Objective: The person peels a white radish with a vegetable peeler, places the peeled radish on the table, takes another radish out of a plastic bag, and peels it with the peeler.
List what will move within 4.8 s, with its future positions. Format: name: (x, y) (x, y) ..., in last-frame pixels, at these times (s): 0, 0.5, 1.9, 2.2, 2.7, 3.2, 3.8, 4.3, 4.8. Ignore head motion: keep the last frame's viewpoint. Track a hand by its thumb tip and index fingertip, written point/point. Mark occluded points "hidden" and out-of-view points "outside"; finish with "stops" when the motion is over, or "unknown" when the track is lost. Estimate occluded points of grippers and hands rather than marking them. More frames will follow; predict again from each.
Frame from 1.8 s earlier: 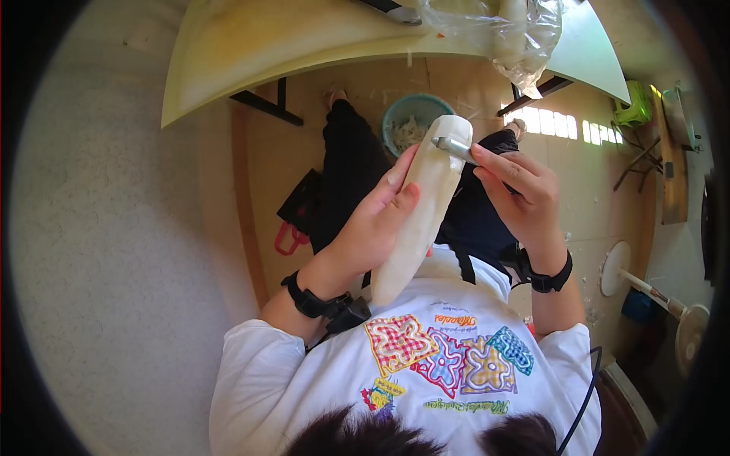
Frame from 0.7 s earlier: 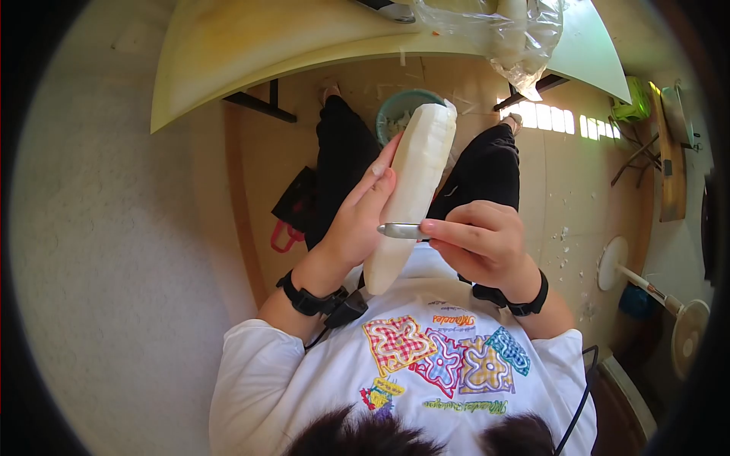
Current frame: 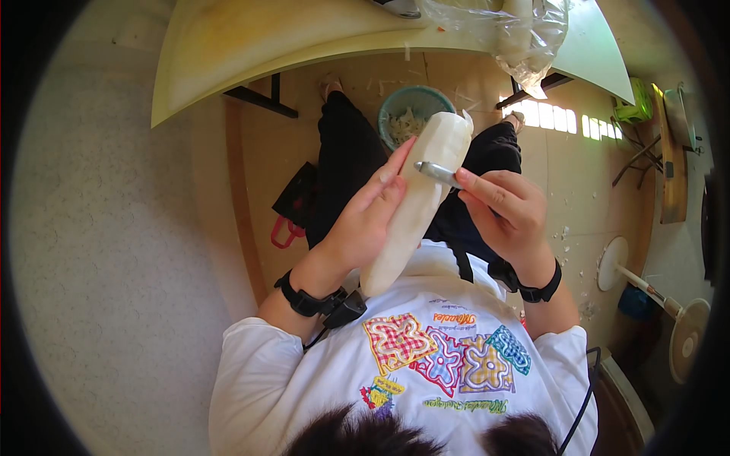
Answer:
white radish: (419, 199) (428, 212) (420, 215) (413, 211) (378, 197) (379, 199) (388, 194) (394, 199) (405, 218)
metal vegetable peeler: (453, 180) (483, 134) (539, 128) (559, 124) (512, 102) (480, 109) (412, 228) (422, 205) (461, 154)
left hand: (401, 176)/(414, 143) (409, 197)/(421, 162) (406, 209)/(422, 162) (398, 208)/(405, 152) (388, 215)/(385, 155) (354, 169)/(393, 161) (353, 150)/(402, 163) (367, 156)/(414, 178) (389, 180)/(422, 182)
right hand: (466, 193)/(458, 174) (495, 155)/(494, 127) (497, 150)/(495, 146) (513, 140)/(511, 136) (480, 119)/(485, 119) (467, 123)/(465, 127) (431, 239)/(403, 229) (441, 220)/(413, 207) (476, 174)/(460, 149)

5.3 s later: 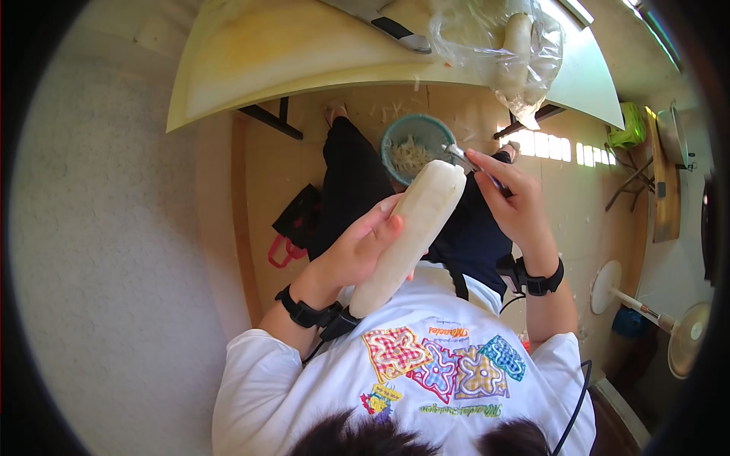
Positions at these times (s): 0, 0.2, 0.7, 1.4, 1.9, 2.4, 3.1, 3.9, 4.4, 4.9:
white radish: (411, 235) (411, 234) (410, 232) (399, 210) (403, 209) (407, 211) (412, 223) (390, 212) (387, 208) (391, 214)
metal vegetable peeler: (476, 168) (499, 155) (512, 155) (536, 142) (432, 202) (441, 192) (497, 162) (485, 163) (435, 195) (462, 167)
left hand: (395, 212)/(423, 203) (393, 211)/(421, 202) (402, 215)/(418, 197) (417, 232)/(404, 176) (420, 222)/(407, 172) (421, 230)/(419, 183) (419, 249)/(419, 191) (404, 210)/(405, 181) (404, 209)/(400, 175) (404, 227)/(401, 178)
right hand: (478, 179)/(471, 155) (486, 175)/(478, 161) (477, 175)/(477, 171) (510, 153)/(508, 134) (445, 219)/(429, 193) (455, 208)/(441, 184) (468, 185)/(464, 163) (472, 178)/(478, 163) (440, 212)/(433, 176) (463, 186)/(465, 180)

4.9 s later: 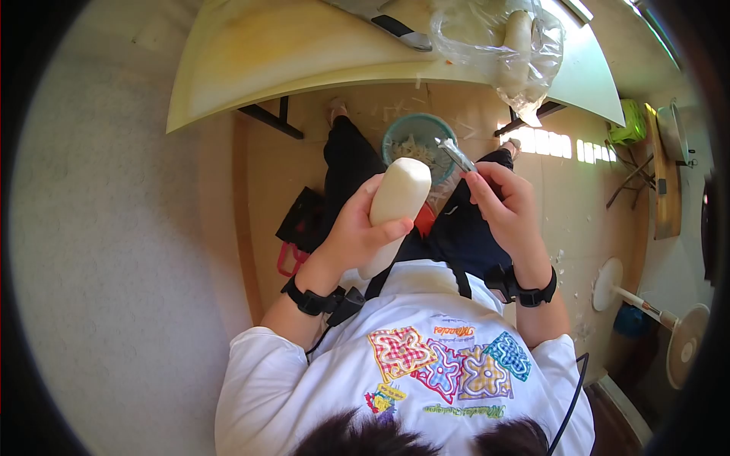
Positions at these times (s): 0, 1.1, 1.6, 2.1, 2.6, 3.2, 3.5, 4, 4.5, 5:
white radish: (395, 212) (388, 211) (396, 215) (396, 217) (394, 215) (401, 221) (406, 228) (406, 229) (405, 219) (402, 222)
metal vegetable peeler: (465, 164) (434, 238) (421, 257) (425, 244) (422, 239) (435, 206) (453, 183) (477, 156) (431, 209) (490, 176)
left hand: (408, 225)/(404, 176) (368, 163)/(406, 173) (373, 167)/(413, 185) (372, 172)/(410, 183) (368, 169)/(408, 178) (383, 176)/(425, 211) (388, 181)/(429, 209) (386, 179)/(438, 204) (382, 169)/(427, 198) (381, 170)/(428, 199)
right hand: (467, 184)/(468, 177) (437, 251)/(441, 236) (426, 267)/(427, 249) (431, 256)/(435, 240) (428, 252)/(431, 236) (440, 219)/(444, 206) (457, 199)/(462, 187) (480, 171)/(480, 172) (418, 242)/(419, 197) (457, 195)/(455, 195)

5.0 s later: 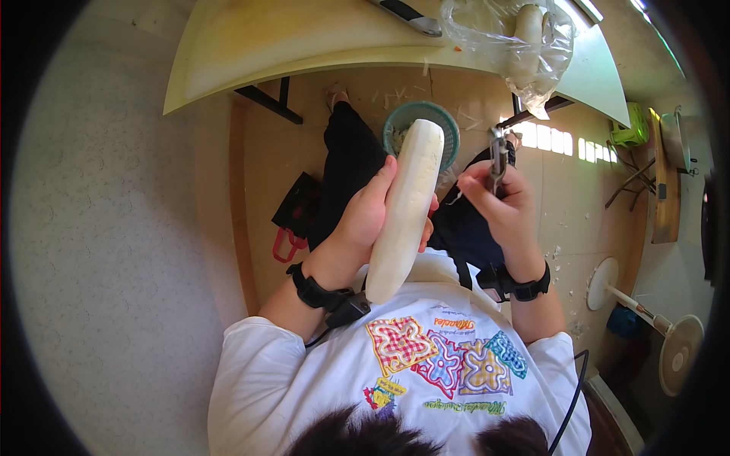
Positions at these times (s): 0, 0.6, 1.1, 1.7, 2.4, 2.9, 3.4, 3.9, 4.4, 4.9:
white radish: (406, 209) (376, 201) (369, 200) (373, 204) (371, 207) (375, 207) (435, 221) (458, 221) (421, 194) (405, 184)
metal vegetable peeler: (498, 165) (481, 149) (497, 132) (480, 84) (491, 79) (481, 91) (467, 102) (449, 105) (483, 104) (472, 136)
left hand: (386, 154)/(434, 186) (350, 151)/(399, 166) (341, 153)/(390, 167) (344, 155)/(394, 173) (343, 158)/(391, 179) (349, 156)/(396, 178) (440, 263)/(454, 185) (460, 258)/(479, 208) (437, 203)/(450, 167) (410, 178)/(441, 153)
right hand: (464, 183)/(462, 183) (474, 166)/(492, 131) (494, 152)/(498, 159) (481, 97)/(483, 105) (493, 95)/(492, 106) (480, 105)/(488, 118) (466, 119)/(477, 114) (453, 117)/(467, 118) (481, 120)/(491, 126) (453, 159)/(450, 156)

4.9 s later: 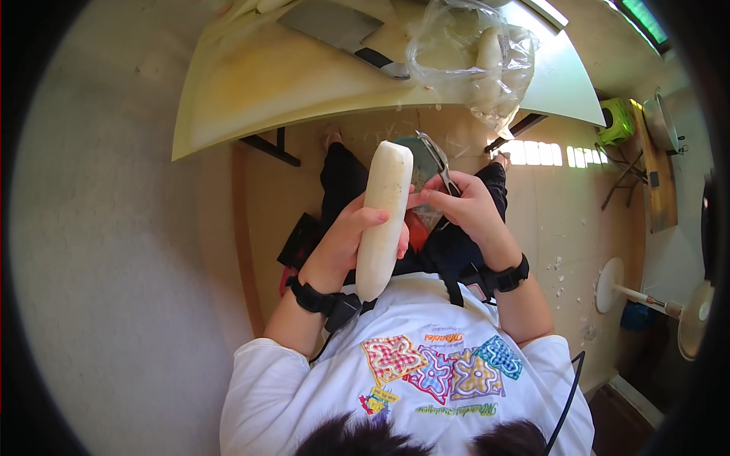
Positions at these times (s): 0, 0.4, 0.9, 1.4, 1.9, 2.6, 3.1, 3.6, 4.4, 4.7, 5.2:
white radish: (382, 217) (382, 216) (391, 215) (392, 217) (395, 217) (398, 222) (401, 229) (399, 230) (399, 232) (400, 235) (402, 239)
metal vegetable peeler: (441, 166) (450, 177) (445, 216) (416, 258) (413, 257) (422, 241) (430, 225) (433, 221) (440, 209) (446, 200) (456, 188)
left hand: (383, 211)/(413, 186) (361, 183)/(395, 185) (362, 184)/(403, 191) (366, 183)/(409, 197) (371, 185)/(413, 202) (375, 190)/(419, 211) (382, 199)/(423, 221) (381, 200)/(421, 226) (379, 201)/(419, 232) (380, 203)/(420, 236) (382, 208)/(422, 237)
right hand: (426, 190)/(424, 188) (437, 195)/(444, 182) (453, 230)/(453, 224) (423, 271)/(426, 251) (419, 270)/(424, 252) (426, 253)/(434, 241) (435, 239)/(444, 229) (437, 237)/(445, 225) (440, 223)/(449, 215) (446, 214)/(456, 208) (454, 203)/(464, 202)

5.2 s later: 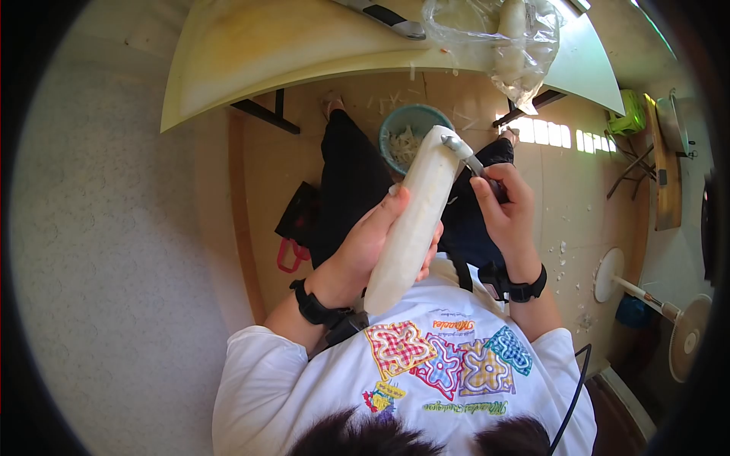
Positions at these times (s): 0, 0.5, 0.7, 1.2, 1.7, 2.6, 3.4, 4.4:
white radish: (414, 218) (415, 219) (428, 226) (396, 203) (395, 179) (402, 192) (394, 195) (399, 184)
metal vegetable peeler: (474, 163) (472, 160) (470, 140) (484, 152) (485, 188) (503, 185) (489, 138) (468, 168)
left hand: (393, 181)/(437, 217) (394, 182)/(436, 215) (405, 193)/(452, 228) (378, 170)/(420, 198) (393, 206)/(427, 162) (393, 235)/(443, 177) (391, 223)/(431, 168) (397, 226)/(433, 150)
right hand: (472, 180)/(482, 180) (472, 174)/(480, 176) (478, 154)/(476, 166) (493, 152)/(482, 174) (482, 203)/(484, 216) (496, 203)/(494, 216) (470, 161)/(473, 164) (450, 190)/(456, 198)

